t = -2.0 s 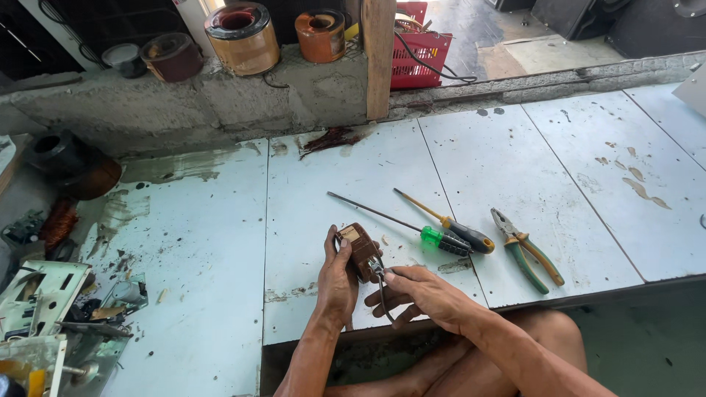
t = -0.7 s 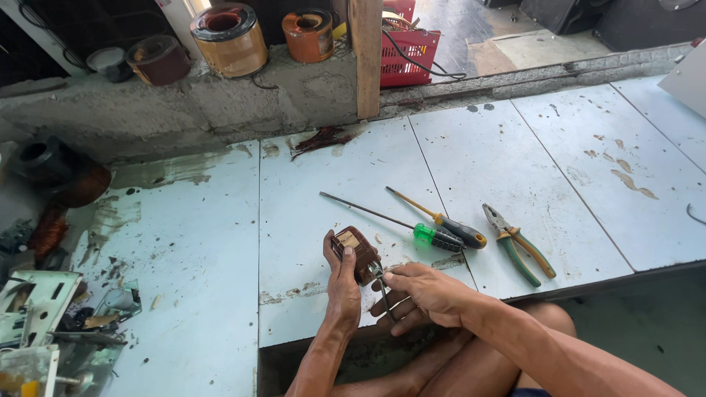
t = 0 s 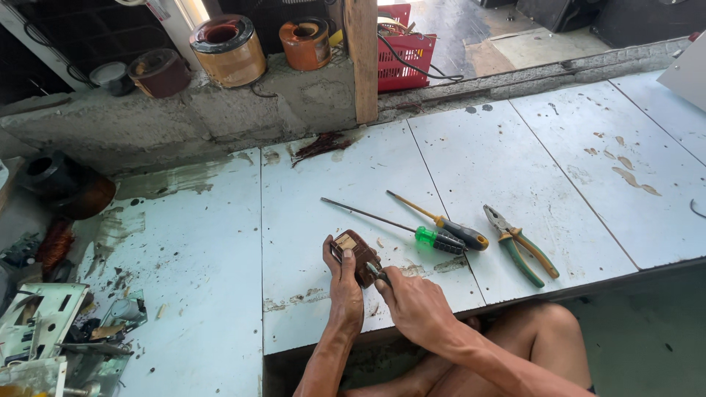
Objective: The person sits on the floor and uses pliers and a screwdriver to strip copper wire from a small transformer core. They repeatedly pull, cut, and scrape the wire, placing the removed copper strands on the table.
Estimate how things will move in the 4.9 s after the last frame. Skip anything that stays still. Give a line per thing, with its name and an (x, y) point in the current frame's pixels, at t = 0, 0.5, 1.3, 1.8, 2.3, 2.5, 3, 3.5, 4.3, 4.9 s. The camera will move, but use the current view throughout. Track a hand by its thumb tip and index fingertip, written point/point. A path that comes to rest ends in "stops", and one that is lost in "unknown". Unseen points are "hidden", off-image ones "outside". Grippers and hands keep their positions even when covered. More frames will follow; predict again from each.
small black-handled wire cutters: (377, 273) (379, 280) (363, 269) (377, 256) (384, 247) (401, 236) (373, 284) (376, 284) (377, 278) (372, 274)
right hand: (378, 281)/(390, 288) (373, 287)/(384, 294) (362, 275)/(358, 255) (371, 262)/(376, 256) (381, 247)/(384, 242) (391, 246)/(390, 238) (373, 290)/(371, 303) (376, 282)/(377, 293) (372, 282)/(390, 295) (372, 281)/(381, 283)

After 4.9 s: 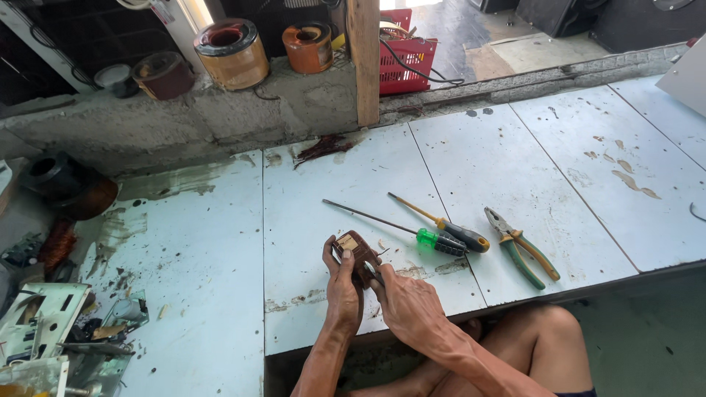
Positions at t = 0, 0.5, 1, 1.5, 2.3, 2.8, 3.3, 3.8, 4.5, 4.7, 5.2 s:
small black-handled wire cutters: (375, 275) (380, 284) (379, 284) (378, 283) (382, 286) (380, 283) (369, 291) (362, 274) (400, 258) (389, 264) (390, 260)
left hand: (346, 251)/(336, 237) (350, 255)/(338, 238) (348, 254)/(337, 239) (349, 254)/(337, 239) (348, 254)/(337, 238) (349, 254)/(337, 238) (347, 254)/(335, 237) (346, 251)/(335, 236) (347, 250)/(330, 235) (364, 261)/(329, 240) (338, 278)/(332, 259)
right hand: (375, 281)/(384, 283) (369, 286)/(382, 292) (366, 287)/(379, 294) (366, 286)/(382, 292) (366, 288)/(379, 305) (382, 293)/(389, 298) (371, 300)/(377, 293) (373, 264)/(370, 261) (379, 264)/(387, 251) (369, 274)/(384, 257) (367, 268)/(388, 248)

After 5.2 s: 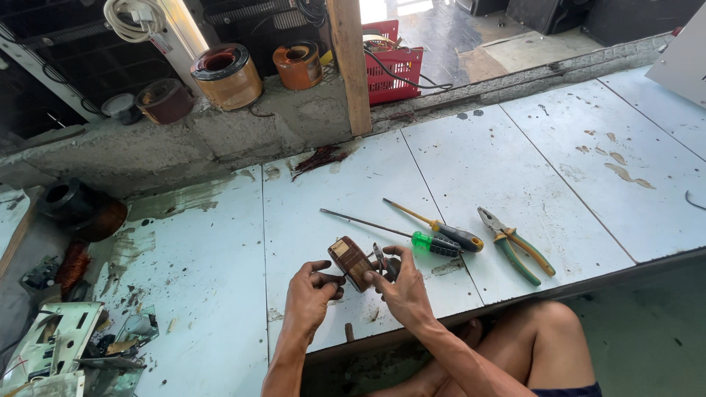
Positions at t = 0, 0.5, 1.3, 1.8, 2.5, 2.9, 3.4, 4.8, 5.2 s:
small black-handled wire cutters: (386, 264) (395, 264) (381, 296) (379, 293) (378, 290) (382, 290) (379, 284) (370, 276) (346, 295)
left hand: (337, 284)/(330, 265) (336, 246)/(321, 249) (345, 256)/(341, 248) (344, 255)/(341, 247) (350, 254)/(340, 248) (354, 256)/(341, 247) (349, 253)/(339, 247) (344, 251)/(336, 248) (341, 251)/(335, 249)
right hand: (363, 272)/(384, 252) (388, 271)/(385, 271) (381, 303)/(384, 316) (381, 293)/(380, 302) (380, 285)/(378, 298) (384, 285)/(380, 298) (377, 289)/(388, 293) (369, 281)/(368, 262) (354, 294)/(359, 291)

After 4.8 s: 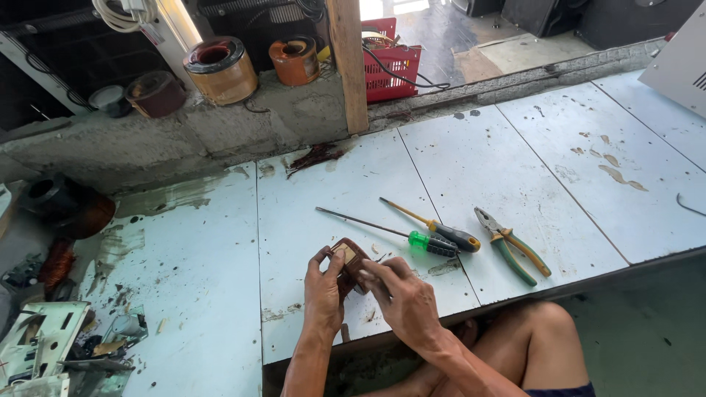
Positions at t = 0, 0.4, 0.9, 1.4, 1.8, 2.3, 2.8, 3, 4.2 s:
small brown transformer core with copper winding: (351, 264) (353, 262) (356, 267) (355, 268) (352, 266) (349, 261) (346, 258) (344, 256) (341, 253)
small black-handled wire cutters: (368, 277) (344, 295) (402, 273) (411, 282) stops
left hand: (341, 250)/(332, 247) (338, 250)/(331, 249) (368, 279)/(317, 249) (358, 290)/(314, 247) (337, 290)/(346, 275) (325, 280)/(337, 281) (332, 278)/(336, 269) (340, 260)/(345, 261) (328, 256)/(337, 254)
right hand: (366, 282)/(366, 262) (351, 294)/(356, 292) (402, 276)/(407, 265) (366, 281)/(366, 271) (363, 278)/(368, 274) (358, 268)/(366, 269) (352, 261)/(366, 268) (350, 262)/(365, 233) (354, 226)/(356, 235)

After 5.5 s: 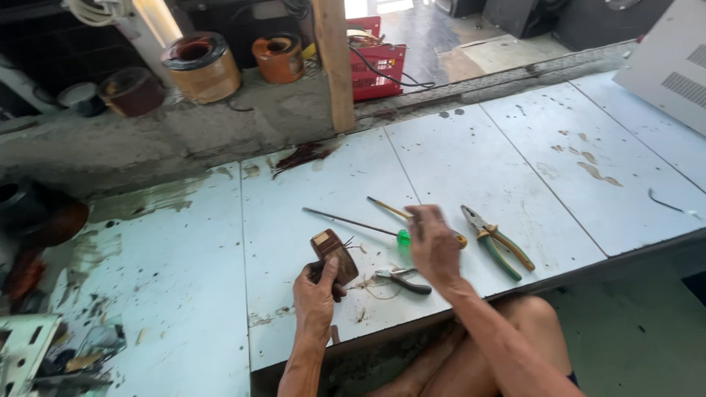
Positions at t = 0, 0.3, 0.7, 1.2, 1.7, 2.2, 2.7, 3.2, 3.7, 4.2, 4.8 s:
combination pliers with green and yellow handles: (492, 236) (492, 236) (492, 236) (492, 236) (492, 236) (492, 236) (492, 236) (488, 234) (388, 274) (373, 273) (370, 269)
right hand: (409, 222)/(408, 210) (423, 232)/(412, 215) (349, 253)/(350, 244) (349, 257)/(351, 250) (357, 251)/(358, 251) (357, 243)/(352, 244) (359, 246)/(359, 233) (485, 246)/(496, 236) (391, 293)/(387, 266) (374, 288)/(377, 260) (390, 283)/(383, 246)

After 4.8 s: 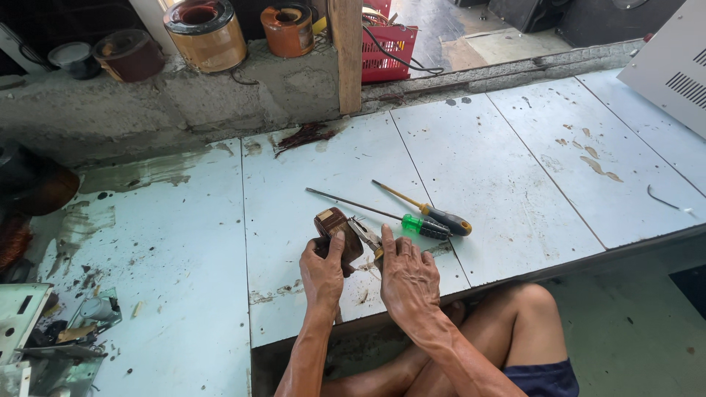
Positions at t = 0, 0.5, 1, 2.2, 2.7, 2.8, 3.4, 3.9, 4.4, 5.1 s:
combination pliers with green and yellow handles: (375, 248) (375, 247) (374, 252) (381, 271) (386, 264) (386, 263) (387, 269) (393, 263) stops
left hand: (341, 231)/(339, 241) (341, 232)/(341, 239) (344, 234)/(339, 240) (337, 236)/(340, 250) (341, 234)/(342, 244) (338, 237)/(309, 244) (342, 236)/(343, 249) stops
right hand: (394, 263)/(388, 226) (393, 256)/(386, 222) (373, 269)/(378, 246) (376, 252)/(361, 265) (370, 269)/(372, 257) (371, 269)/(374, 256) (374, 264)/(367, 273) (375, 266)/(381, 277) (376, 264)/(370, 273) (373, 266)/(377, 266)

